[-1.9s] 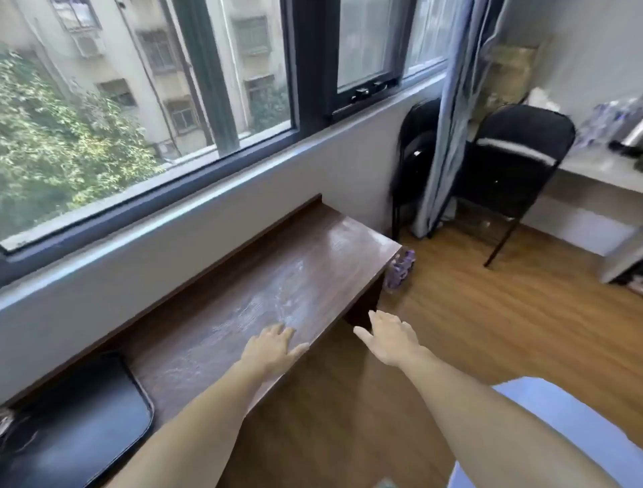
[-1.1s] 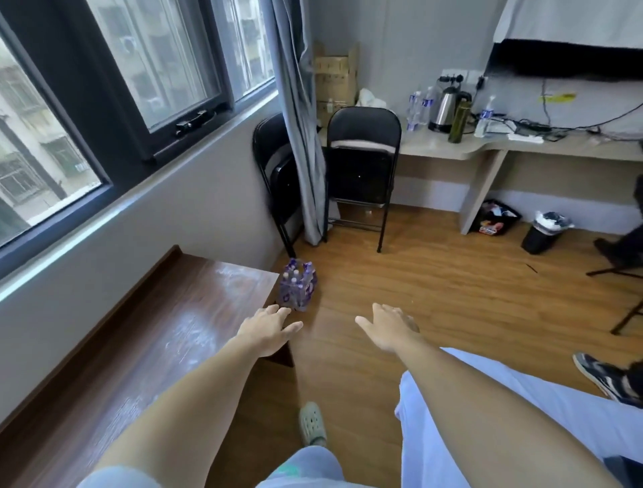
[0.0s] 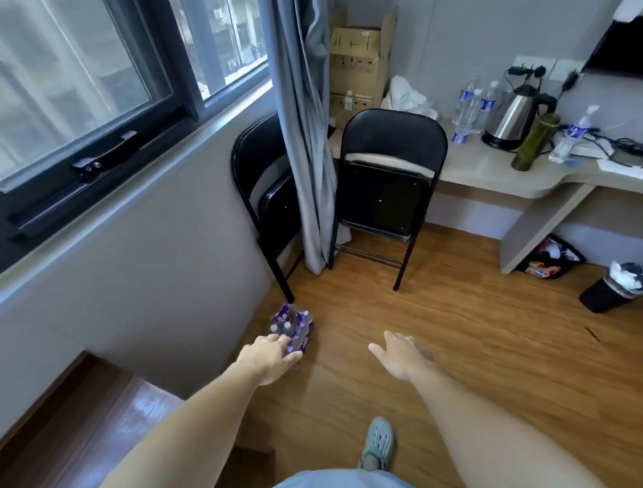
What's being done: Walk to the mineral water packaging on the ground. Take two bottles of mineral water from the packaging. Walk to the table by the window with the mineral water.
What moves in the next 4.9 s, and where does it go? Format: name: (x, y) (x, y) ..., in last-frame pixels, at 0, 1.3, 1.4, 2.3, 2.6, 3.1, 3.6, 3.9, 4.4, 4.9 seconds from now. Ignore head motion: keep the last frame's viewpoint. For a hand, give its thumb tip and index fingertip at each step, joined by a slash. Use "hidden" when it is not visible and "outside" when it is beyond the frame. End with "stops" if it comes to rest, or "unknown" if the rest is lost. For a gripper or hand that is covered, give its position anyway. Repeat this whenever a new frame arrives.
clear water bottle with white cap and blue label: hidden (277, 317) (277, 317) (281, 325) (264, 305) (235, 278) (202, 424) outside outside hidden
clear water bottle with white cap and blue label: hidden (280, 309) (280, 309) (285, 312) (269, 290) (250, 254) (198, 337) outside outside hidden
left hand: (301, 350)/(288, 339) (292, 321)/(284, 326) (285, 320)/(282, 323) (274, 317)/(273, 323) (264, 304)/(262, 312) (219, 275)/(221, 294) (131, 432)/(145, 462) outside unknown
right hand: (373, 340)/(387, 338) (295, 304)/(297, 303) (293, 308)/(295, 310) (283, 314)/(282, 309) (273, 293)/(272, 284) (238, 254)/(233, 247) (152, 343)/(139, 339) outside unknown

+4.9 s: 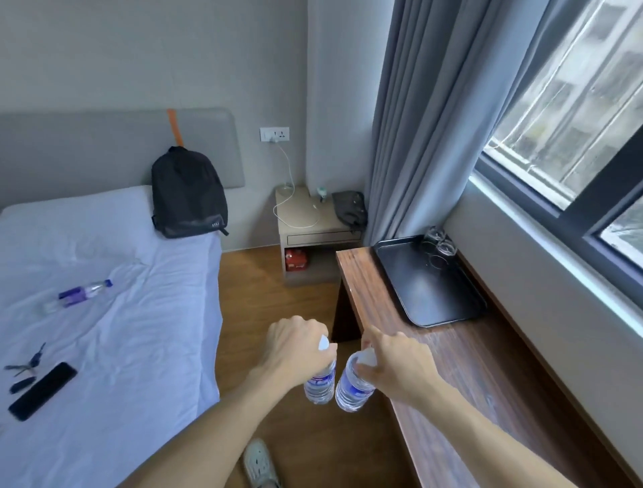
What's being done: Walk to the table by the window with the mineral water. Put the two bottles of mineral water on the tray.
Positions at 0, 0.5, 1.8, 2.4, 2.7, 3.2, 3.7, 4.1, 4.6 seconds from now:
clear water bottle with white cap and blue label: (320, 376) (331, 265) (378, 255) (387, 250) (441, 254) (451, 260) (452, 248) (451, 246) (451, 256)
clear water bottle with white cap and blue label: (357, 382) (357, 277) (395, 273) (393, 270) (450, 271) (461, 278) (462, 260) (460, 261) (462, 272)
left hand: (336, 339)/(324, 337) (350, 251)/(341, 250) (365, 269)/(386, 260) (382, 267)/(399, 252) (431, 265)/(444, 257) (442, 272)/(458, 262) (453, 260)/(475, 244) (449, 249)/(474, 247) (439, 260)/(459, 255)
right hand: (353, 358)/(365, 343) (370, 267)/(382, 264) (376, 284)/(399, 275) (379, 268)/(395, 271) (432, 268)/(446, 275) (440, 274)/(458, 282) (451, 258)/(481, 259) (461, 266)/(476, 256) (450, 277)/(473, 271)

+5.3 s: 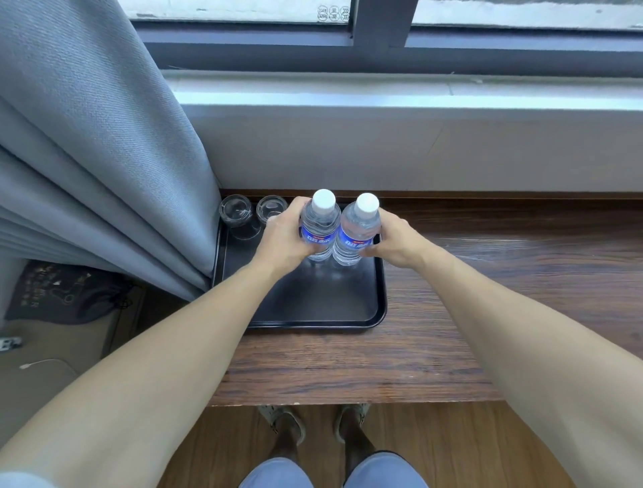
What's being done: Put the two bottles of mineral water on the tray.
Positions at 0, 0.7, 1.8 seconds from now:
clear water bottle with white cap and blue label: (320, 227) (320, 232) (333, 293)
clear water bottle with white cap and blue label: (356, 230) (357, 231) (373, 292)
left hand: (327, 245)/(319, 207) (333, 250)/(324, 207) (352, 282)/(348, 263)
right hand: (363, 252)/(355, 220) (357, 256)/(353, 217) (369, 298)/(371, 262)

